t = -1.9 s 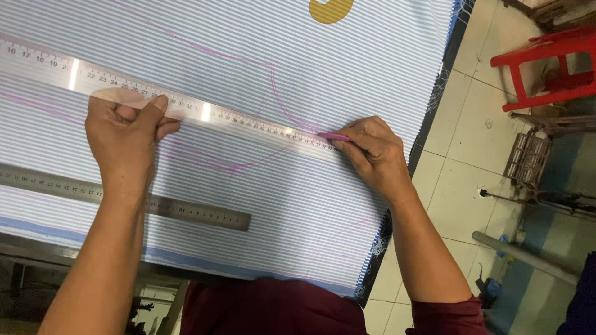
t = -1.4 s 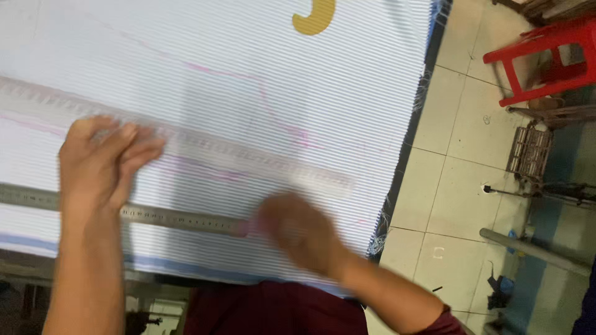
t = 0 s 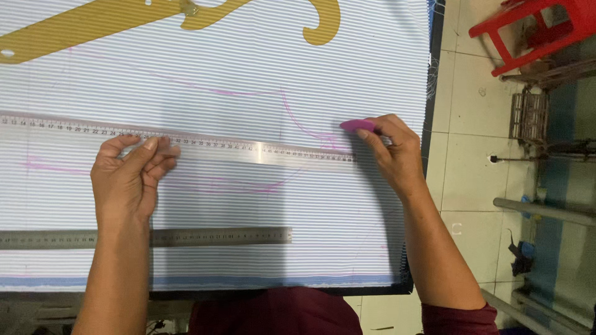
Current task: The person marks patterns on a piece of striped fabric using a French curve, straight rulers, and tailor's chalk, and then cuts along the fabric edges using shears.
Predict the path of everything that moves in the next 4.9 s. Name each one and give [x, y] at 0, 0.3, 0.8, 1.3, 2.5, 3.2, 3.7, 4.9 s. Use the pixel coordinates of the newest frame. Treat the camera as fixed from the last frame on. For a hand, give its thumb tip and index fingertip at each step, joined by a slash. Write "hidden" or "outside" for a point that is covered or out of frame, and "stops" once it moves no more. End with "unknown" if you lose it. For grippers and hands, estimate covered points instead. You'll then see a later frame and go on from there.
clear plastic ruler: [172, 141] [178, 135] [173, 132] [159, 128] [157, 85] [175, 39] [189, 18] [190, 14]
pink tailor's chalk: [358, 126] [346, 129] [344, 128] [340, 129] [319, 126] [312, 120] [306, 115] [312, 113]
left hand: [156, 140]/[135, 141] [158, 134]/[137, 132] [150, 128]/[130, 130] [144, 122]/[116, 127] [147, 79]/[115, 81] [172, 30]/[170, 37] [188, 9]/[159, 2] [185, 5]/outside
right hand: [359, 131]/[353, 124] [347, 132]/[339, 125] [347, 131]/[339, 125] [343, 134]/[339, 125] [321, 132]/[318, 121] [312, 127]/[311, 115] [307, 121]/[306, 112] [313, 120]/[311, 108]

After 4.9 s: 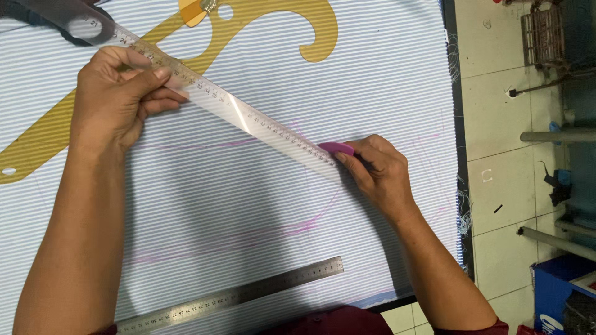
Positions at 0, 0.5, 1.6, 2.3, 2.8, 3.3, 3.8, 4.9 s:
clear plastic ruler: [177, 79] [179, 69] [220, 27] [47, 250] outside outside outside [318, 236]
pink tailor's chalk: [336, 149] [328, 147] [313, 127] [277, 170] [507, 175] [463, 184] [397, 162] [302, 83]
left hand: [169, 72]/[145, 64] [174, 60]/[149, 48] [216, 13]/[207, 6] outside outside outside outside [314, 220]/[291, 206]
right hand: [339, 156]/[334, 144] [328, 153]/[323, 140] [312, 134]/[318, 136] [273, 180]/[269, 165] [500, 185]/[483, 163] [457, 195]/[447, 179] [396, 170]/[394, 160] [298, 89]/[307, 86]

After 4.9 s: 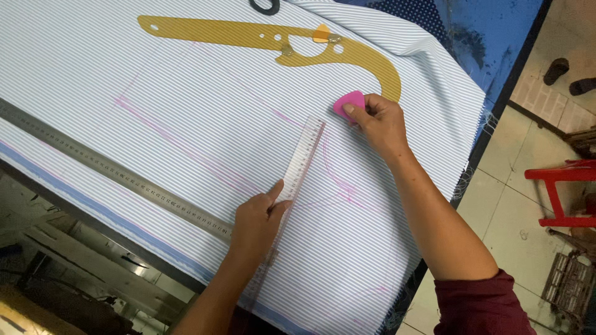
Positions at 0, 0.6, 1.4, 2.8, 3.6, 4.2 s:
clear plastic ruler: [277, 219] [273, 223] [269, 221] [237, 201] [220, 197] [194, 181]
pink tailor's chalk: [349, 104] [366, 92] [337, 113] [323, 103] [318, 103] [287, 89]
left hand: [285, 202]/[278, 183] [282, 201]/[276, 185] [279, 201]/[274, 186] [252, 184]/[246, 177] [237, 181]/[234, 163] [214, 166]/[213, 153]
right hand: [345, 105]/[351, 109] [359, 94]/[365, 97] [335, 117]/[340, 98] [324, 105]/[330, 88] [315, 107]/[311, 91] [286, 91]/[290, 72]

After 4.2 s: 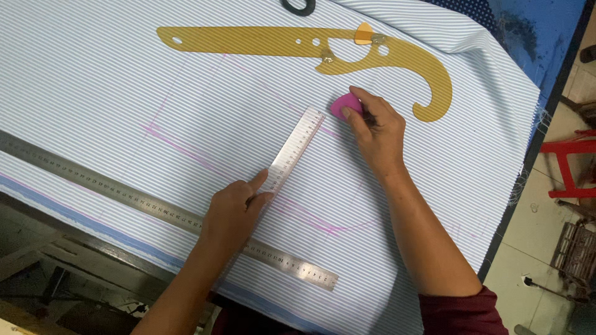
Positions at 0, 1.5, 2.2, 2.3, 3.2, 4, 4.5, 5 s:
clear plastic ruler: [248, 209] [207, 184] [169, 158] [168, 157] [163, 155] [142, 150] [140, 147] [153, 142]
pink tailor's chalk: [346, 106] [310, 88] [329, 83] [316, 81] [278, 65] [293, 45] [294, 23] [301, 57]
left hand: [267, 193]/[262, 176] [231, 165]/[224, 163] [202, 136]/[192, 138] [202, 134]/[190, 139] [193, 129]/[190, 129] [166, 132]/[166, 114] [162, 134]/[166, 115] [180, 120]/[177, 121]
right hand: [345, 108]/[351, 88] [308, 91]/[313, 71] [326, 87]/[333, 65] [315, 86]/[322, 63] [277, 69]/[281, 47] [301, 43]/[289, 51] [300, 19]/[292, 25] [293, 56]/[311, 48]

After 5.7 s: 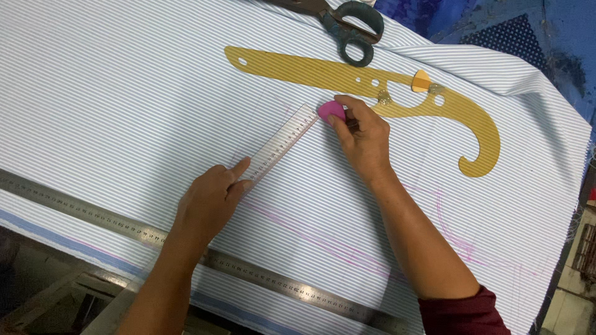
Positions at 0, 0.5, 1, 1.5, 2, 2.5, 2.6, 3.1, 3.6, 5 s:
clear plastic ruler: [223, 200] [205, 189] [203, 186] [204, 182] [98, 165] [295, 193] [297, 196] [296, 160] [302, 156] [294, 144]
pink tailor's chalk: [332, 112] [347, 105] [316, 97] [306, 91] [385, 199] [438, 242] [442, 233] [480, 185] [475, 181] [447, 178]
left hand: [247, 178]/[241, 176] [232, 174]/[219, 176] [227, 169]/[224, 160] [226, 160]/[221, 152] [110, 64]/[103, 51] [231, 152]/[236, 158] [242, 166]/[245, 173] [283, 153]/[271, 156] [282, 148]/[266, 149] [280, 133]/[265, 132]
right hand: [328, 117]/[333, 98] [346, 111]/[350, 90] [317, 102]/[322, 81] [304, 95]/[305, 77] [385, 204]/[395, 186] [438, 246]/[439, 234] [442, 238]/[438, 235] [477, 189]/[474, 182] [472, 185]/[470, 179] [441, 178]/[443, 176]

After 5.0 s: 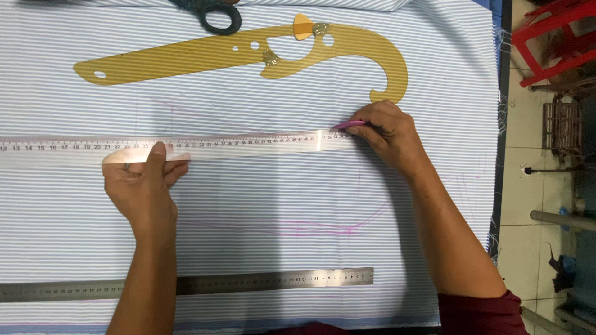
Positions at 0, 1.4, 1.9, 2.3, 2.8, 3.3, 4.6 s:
clear plastic ruler: [182, 149] [131, 105] [109, 89] [89, 81] [83, 83] outside [105, 178]
pink tailor's chalk: [350, 125] [289, 121] [261, 118] [233, 110] [171, 90] [241, 90] [261, 164]
left hand: [158, 144]/[142, 149] [113, 91]/[97, 94] [101, 80]/[86, 83] [85, 72]/[69, 72] [87, 73]/[71, 75] outside [103, 176]/[97, 147]
right hand: [345, 127]/[346, 124] [286, 124]/[288, 120] [258, 121]/[260, 116] [230, 113]/[231, 109] [168, 94]/[171, 90] [231, 90]/[230, 76] [259, 163]/[268, 159]

